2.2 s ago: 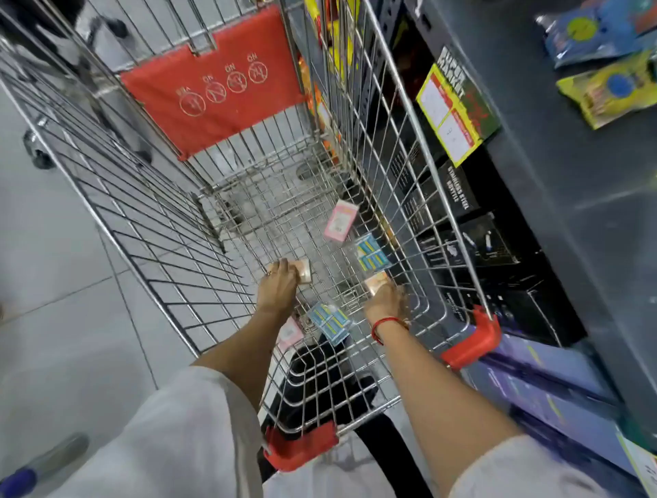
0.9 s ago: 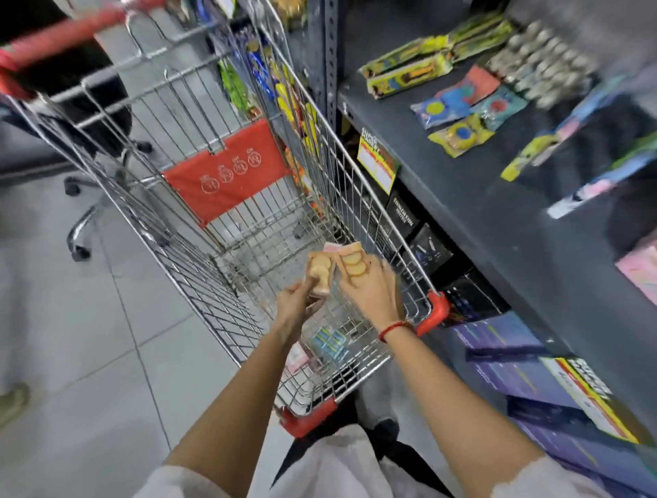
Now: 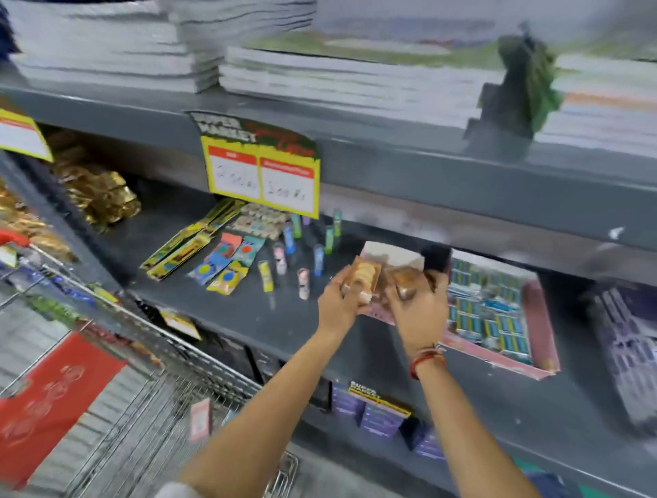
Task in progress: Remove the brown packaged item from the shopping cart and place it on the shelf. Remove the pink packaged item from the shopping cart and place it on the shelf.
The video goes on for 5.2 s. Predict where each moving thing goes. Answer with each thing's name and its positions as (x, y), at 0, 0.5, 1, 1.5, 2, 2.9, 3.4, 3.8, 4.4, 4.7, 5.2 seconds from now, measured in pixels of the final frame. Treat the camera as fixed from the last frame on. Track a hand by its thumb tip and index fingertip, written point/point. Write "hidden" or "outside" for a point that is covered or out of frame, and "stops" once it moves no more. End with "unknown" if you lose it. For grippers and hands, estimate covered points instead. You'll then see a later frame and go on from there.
brown biscuit-print packet: (362, 279) (377, 265) (377, 269) (374, 274) hidden hidden hidden hidden hidden hidden (362, 286)
brown biscuit-print packet: (408, 281) (404, 267) (401, 270) (398, 280) hidden hidden hidden hidden hidden hidden (388, 293)
small pink packet: outside outside outside outside outside outside outside outside outside outside (117, 396)
small pink packet: (200, 419) (200, 419) (200, 419) (200, 419) (200, 419) (200, 419) (192, 417) (197, 420) (198, 446) (202, 453) (188, 358)
left hand: (356, 283)/(348, 268) (388, 290)/(375, 282) (358, 284)/(365, 276) (351, 284)/(364, 276) (321, 282)/(323, 262) outside outside outside outside outside (139, 395)/(126, 397)
right hand: (388, 282)/(403, 274) (388, 291)/(396, 263) (397, 291)/(391, 266) (390, 299)/(401, 273) (351, 274)/(355, 260) (204, 437)/(203, 431) (190, 447)/(189, 422) (186, 432)/(203, 401) (192, 450)/(201, 432) (205, 453)/(208, 448) (189, 374)/(193, 343)

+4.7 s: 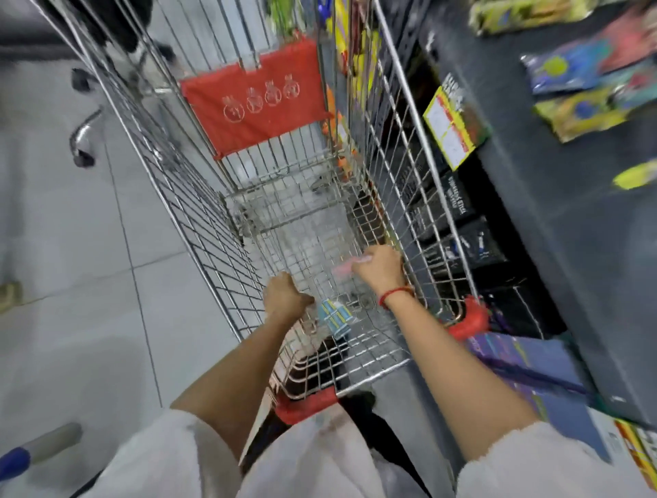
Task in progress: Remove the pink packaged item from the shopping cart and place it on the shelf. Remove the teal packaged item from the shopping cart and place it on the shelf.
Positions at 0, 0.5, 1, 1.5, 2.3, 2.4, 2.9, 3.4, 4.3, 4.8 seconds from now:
small pink packet: (329, 303) (392, 180) outside outside outside stops
small pink packet: (352, 266) (479, 198) outside outside outside stops
teal striped packet: (336, 317) (336, 317) (336, 317) (336, 317) (336, 317) (336, 317) (336, 317) (341, 321) (330, 254) (389, 244)
teal striped packet: (380, 261) (380, 261) (380, 261) (380, 261) (380, 261) (380, 261) (380, 261) (380, 255) (379, 229) (457, 240)
left hand: (320, 299)/(300, 297) (398, 194)/(369, 178) outside outside outside outside (338, 259)/(340, 246) (326, 322)/(352, 296) (320, 256)/(322, 262) (376, 248)/(379, 257)
right hand: (354, 268)/(358, 265) (462, 220)/(499, 183) outside outside outside outside (387, 252)/(390, 245) (378, 265)/(395, 260) (375, 237)/(377, 235) (449, 251)/(449, 251)

